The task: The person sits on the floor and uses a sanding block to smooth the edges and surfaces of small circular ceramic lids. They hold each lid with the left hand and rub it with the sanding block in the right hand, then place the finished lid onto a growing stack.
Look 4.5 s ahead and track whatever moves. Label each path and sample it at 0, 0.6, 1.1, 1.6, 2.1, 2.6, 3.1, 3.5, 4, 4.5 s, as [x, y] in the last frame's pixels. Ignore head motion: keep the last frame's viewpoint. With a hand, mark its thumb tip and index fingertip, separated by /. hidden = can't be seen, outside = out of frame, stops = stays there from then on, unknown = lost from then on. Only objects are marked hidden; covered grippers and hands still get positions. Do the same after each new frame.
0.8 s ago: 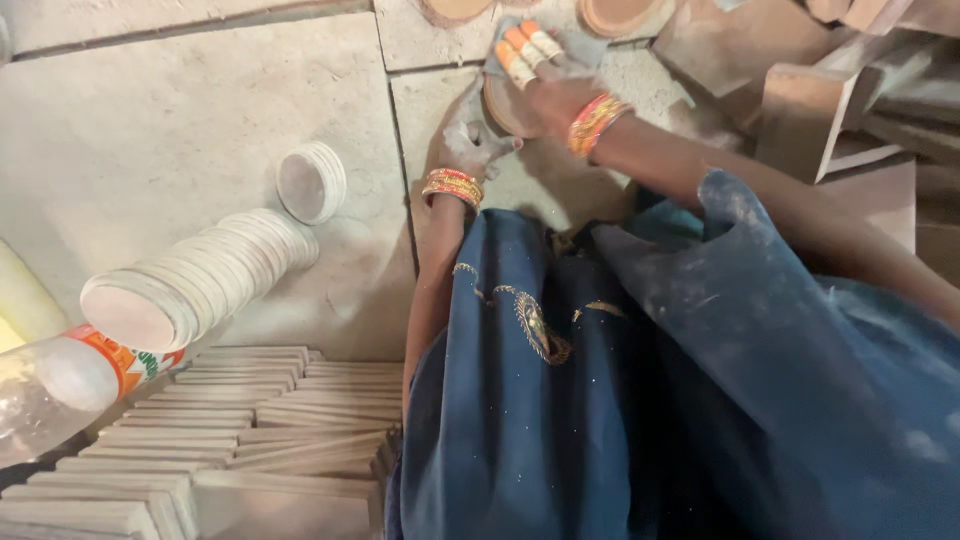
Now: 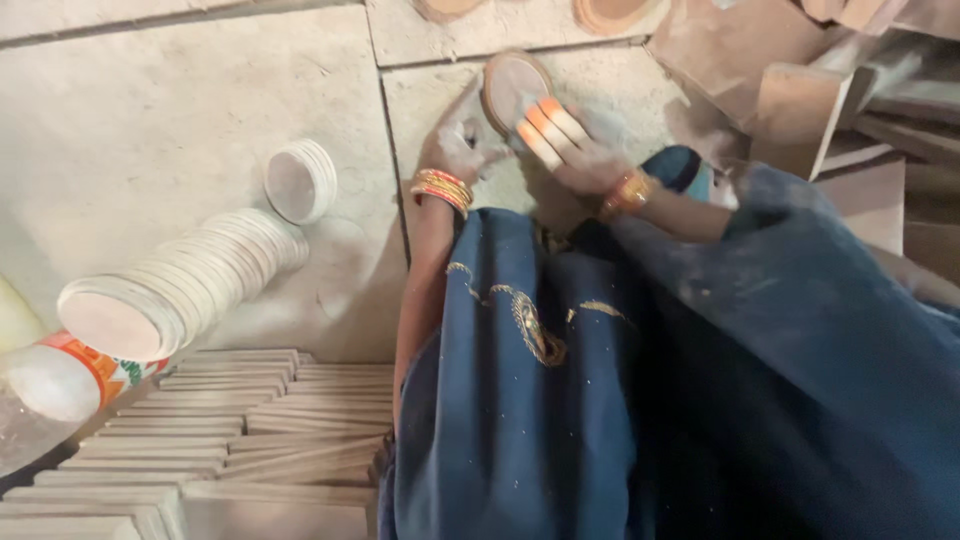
small stack of round brownish lids: [516, 93] [516, 102] [522, 118] [524, 125] [525, 126] [522, 121] [519, 123] stops
grey sanding block: [561, 126] [550, 66] [600, 112] [583, 123] [561, 98] [577, 134] [575, 121] [574, 126] [516, 68] [567, 113]
left hand: [507, 149]/[472, 78] [521, 148]/[477, 75] [535, 161]/[475, 98] [553, 179]/[481, 86] [551, 178]/[487, 88] [553, 169]/[481, 85] stops
right hand: [546, 147]/[524, 113] [553, 105]/[522, 61] [597, 139]/[603, 110] [579, 133]/[594, 113] [579, 123]/[591, 110] [576, 145]/[581, 128] [576, 125]/[594, 111] [573, 136]/[591, 137] [559, 86]/[556, 73] [570, 118]/[578, 114]

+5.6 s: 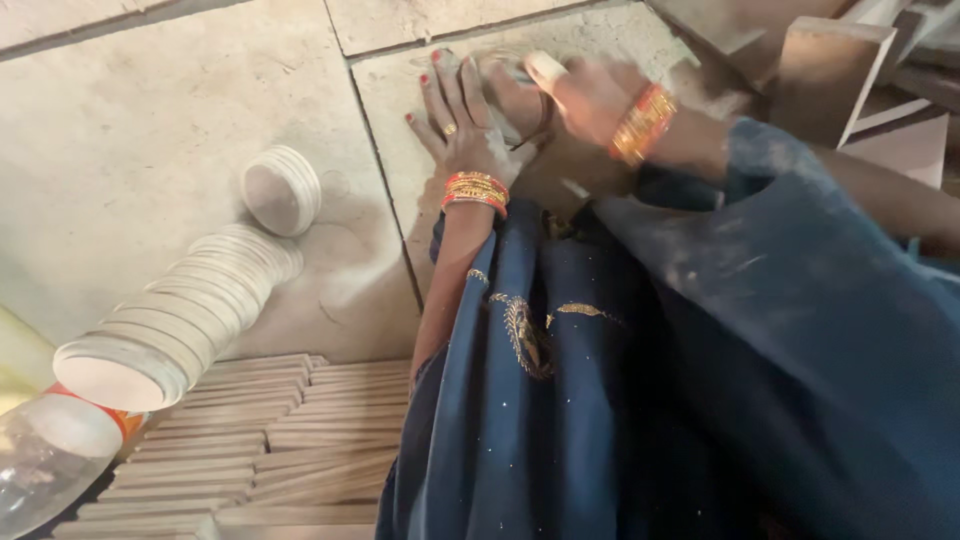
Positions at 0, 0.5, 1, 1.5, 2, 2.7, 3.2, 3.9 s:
small stack of round brownish lids: [511, 99] [515, 92] [517, 96] [517, 97] [510, 96] [511, 96] [512, 97] [492, 116]
grey sanding block: [535, 79] [490, 51] [511, 67] [503, 64] [585, 94] [508, 30] [569, 95] [563, 118]
left hand: [548, 146]/[461, 59] [546, 153]/[462, 61] [545, 152]/[468, 60] [540, 157]/[466, 62] [544, 149]/[464, 59] [546, 149]/[467, 59] [546, 150]/[469, 60] [518, 162]/[451, 84]
right hand: [561, 94]/[537, 64] [535, 63]/[522, 53] [566, 93]/[539, 67] [555, 89]/[536, 72] [583, 119]/[597, 104] [548, 45]/[540, 27] [576, 106]/[593, 98] [558, 129]/[573, 100]

